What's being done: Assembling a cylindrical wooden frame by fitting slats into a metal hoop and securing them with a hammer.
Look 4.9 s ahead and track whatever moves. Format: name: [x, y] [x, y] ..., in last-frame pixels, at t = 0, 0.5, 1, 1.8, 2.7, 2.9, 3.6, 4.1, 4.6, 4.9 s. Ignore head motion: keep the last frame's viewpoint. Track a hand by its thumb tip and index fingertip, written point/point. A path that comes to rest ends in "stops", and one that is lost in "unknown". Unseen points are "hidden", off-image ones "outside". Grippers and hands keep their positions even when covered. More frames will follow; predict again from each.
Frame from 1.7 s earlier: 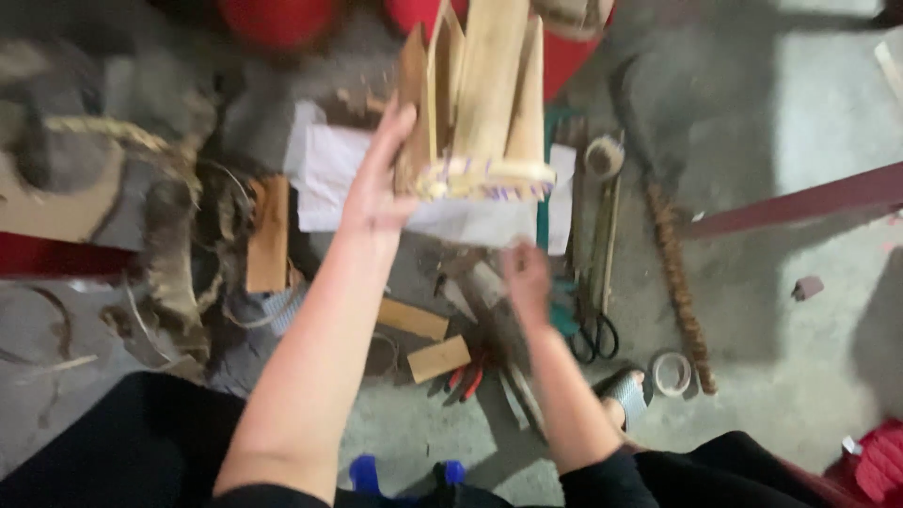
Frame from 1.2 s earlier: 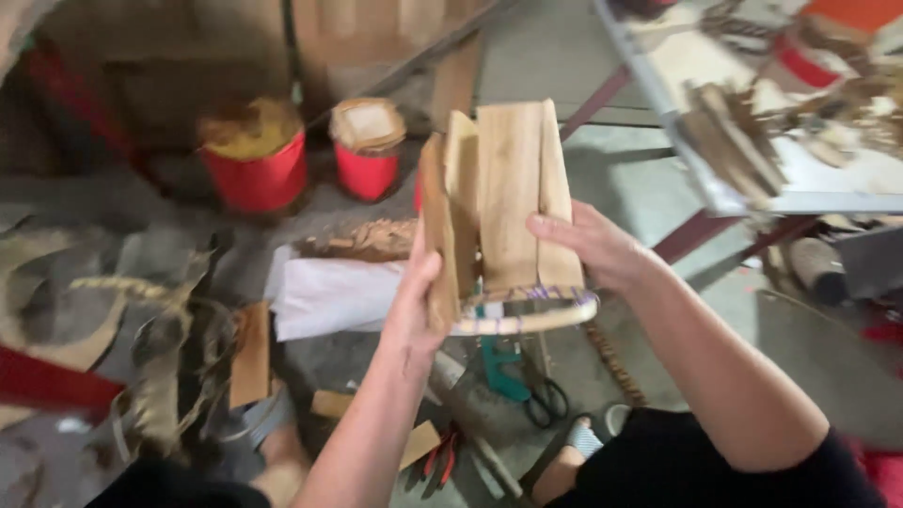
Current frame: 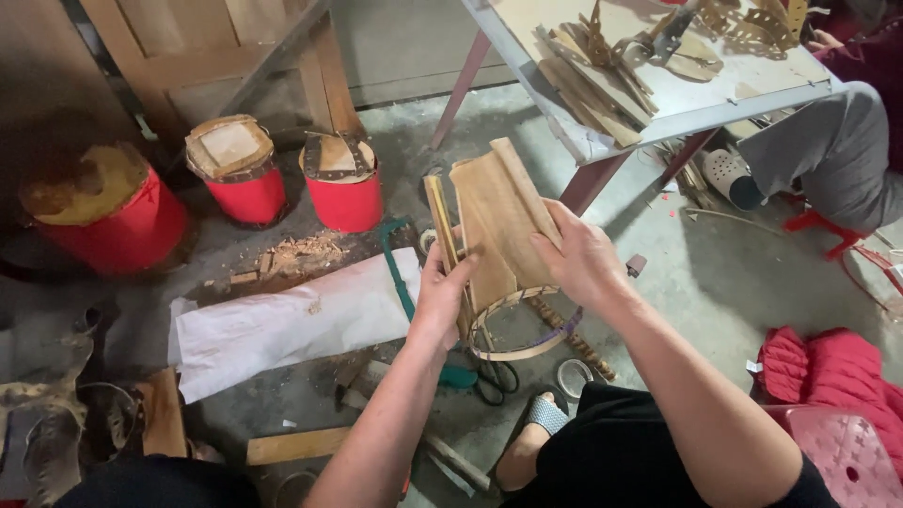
left hand: [479, 254]/[464, 232] [476, 269]/[465, 231] [471, 262]/[460, 230] [466, 261]/[455, 239] [464, 264]/[451, 236] [464, 265]/[450, 236] [468, 266]/[454, 236] [477, 272]/[461, 242] stops
right hand: [535, 242]/[533, 203] [541, 237]/[540, 206] [525, 234]/[525, 201] [550, 228]/[553, 204] [544, 235]/[550, 211] [545, 235]/[555, 217] [548, 231]/[560, 218] [559, 231]/[570, 217] [563, 226]/[574, 218] [557, 231]/[571, 219]

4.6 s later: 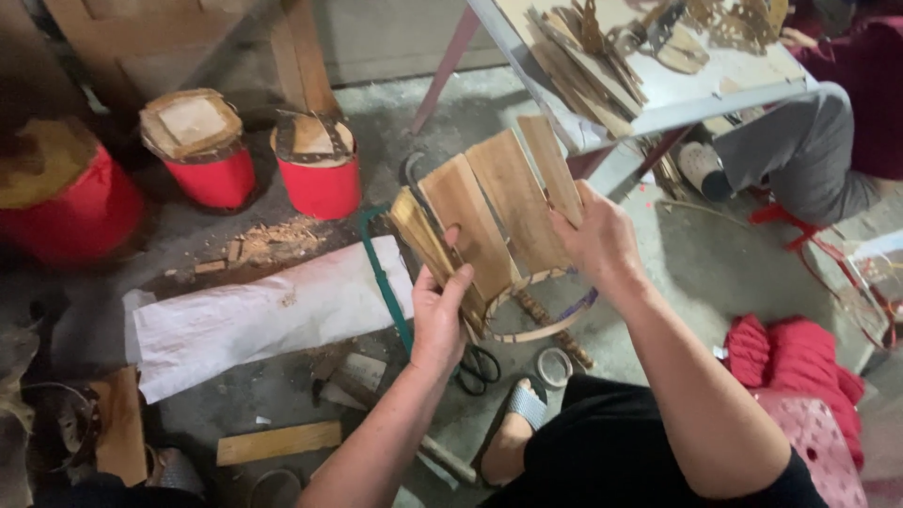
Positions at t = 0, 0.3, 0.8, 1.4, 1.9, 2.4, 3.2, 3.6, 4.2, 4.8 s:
wooden slat frame with hoop: [491, 229] [492, 227] [497, 226] [476, 214] [463, 212] [445, 202] [380, 206] [374, 193] [365, 193] [348, 197]
left hand: [471, 267]/[453, 234] [467, 267]/[447, 232] [474, 270]/[451, 232] [449, 258]/[424, 220] [439, 260]/[410, 220] [419, 265]/[381, 221] [357, 253]/[330, 214] [358, 264]/[310, 226] [349, 260]/[302, 224] [330, 249]/[305, 240]
right hand: [554, 218]/[566, 210] [548, 224]/[563, 212] [547, 228]/[563, 214] [539, 224]/[547, 205] [523, 212]/[540, 201] [503, 206]/[516, 191] [472, 237]/[495, 180] [458, 221]/[466, 190] [441, 220]/[445, 194] [447, 216]/[461, 189]

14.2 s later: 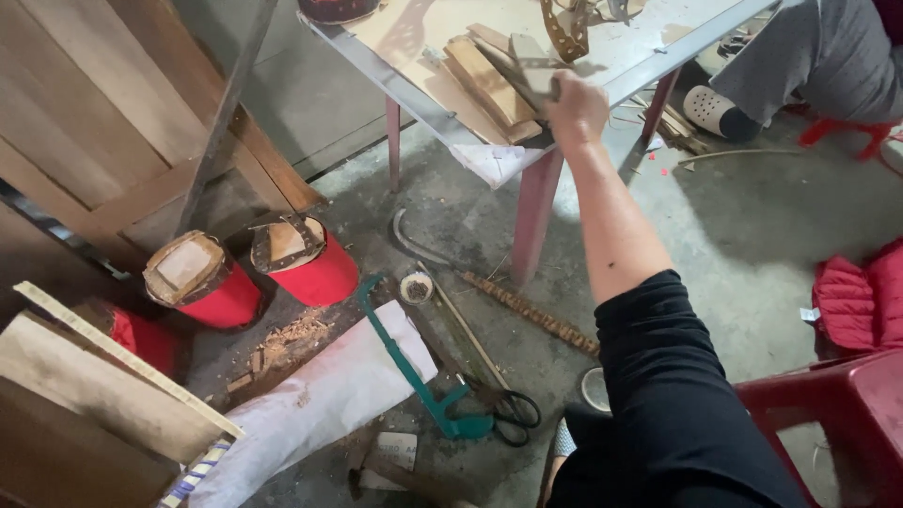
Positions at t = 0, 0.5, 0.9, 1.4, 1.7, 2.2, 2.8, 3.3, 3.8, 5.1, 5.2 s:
wooden slat frame with hoop: hidden hidden [63, 452] [122, 422] [44, 451] outside outside outside outside outside outside
bunch of dark wooden slats: [522, 73] [557, 32] [484, 86] hidden hidden hidden hidden hidden hidden hidden hidden
right hand: [553, 96]/[553, 80] [579, 55]/[570, 59] [526, 78]/[511, 88] [325, 308]/[266, 260] [296, 334]/[238, 287] [209, 421]/[210, 387] outside outside outside outside outside

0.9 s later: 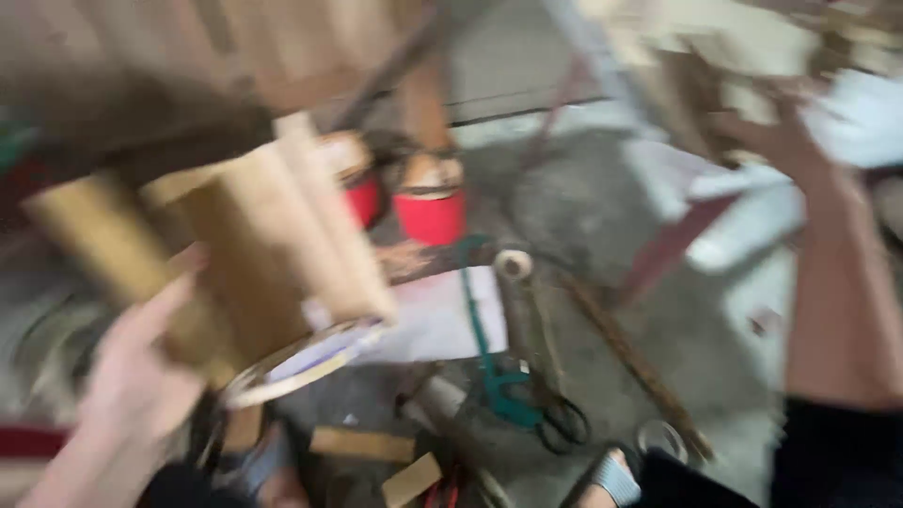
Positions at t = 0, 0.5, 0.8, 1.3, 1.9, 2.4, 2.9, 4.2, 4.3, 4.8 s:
wooden slat frame with hoop: [247, 268] [301, 266] [249, 260] [94, 276] outside outside outside outside outside [39, 331]
left hand: [192, 351]/[208, 261] [225, 285]/[230, 253] [175, 283]/[188, 254] [31, 322]/[62, 293] outside outside outside outside outside outside/[11, 335]
right hand: [753, 102]/[729, 108] [481, 247]/[453, 182] [447, 259]/[419, 196] [332, 297]/[340, 269] outside outside outside outside outside [297, 336]/[282, 310]

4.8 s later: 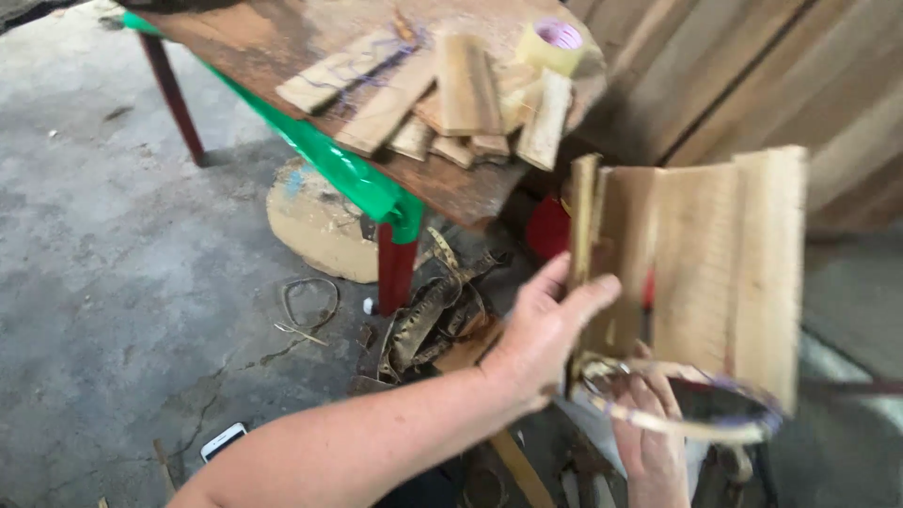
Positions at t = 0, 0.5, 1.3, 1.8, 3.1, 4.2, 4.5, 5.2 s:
wooden slat frame with hoop: [684, 289] [670, 320] [721, 374] [768, 412] [676, 380] [624, 388] [623, 400] [591, 391]
left hand: [613, 284]/[607, 252] [632, 315]/[630, 281] [704, 395]/[710, 337] [738, 450]/[744, 378] [641, 398]/[641, 351] [700, 368]/[713, 308] [641, 380]/[668, 352] [608, 348]/[619, 344]
right hand: [648, 379]/[637, 344] [695, 452]/[656, 394] [731, 432]/[695, 411] [761, 457]/[693, 401] [702, 437]/[650, 396] [670, 429]/[621, 386] [648, 427]/[605, 389] [611, 412]/[584, 406]

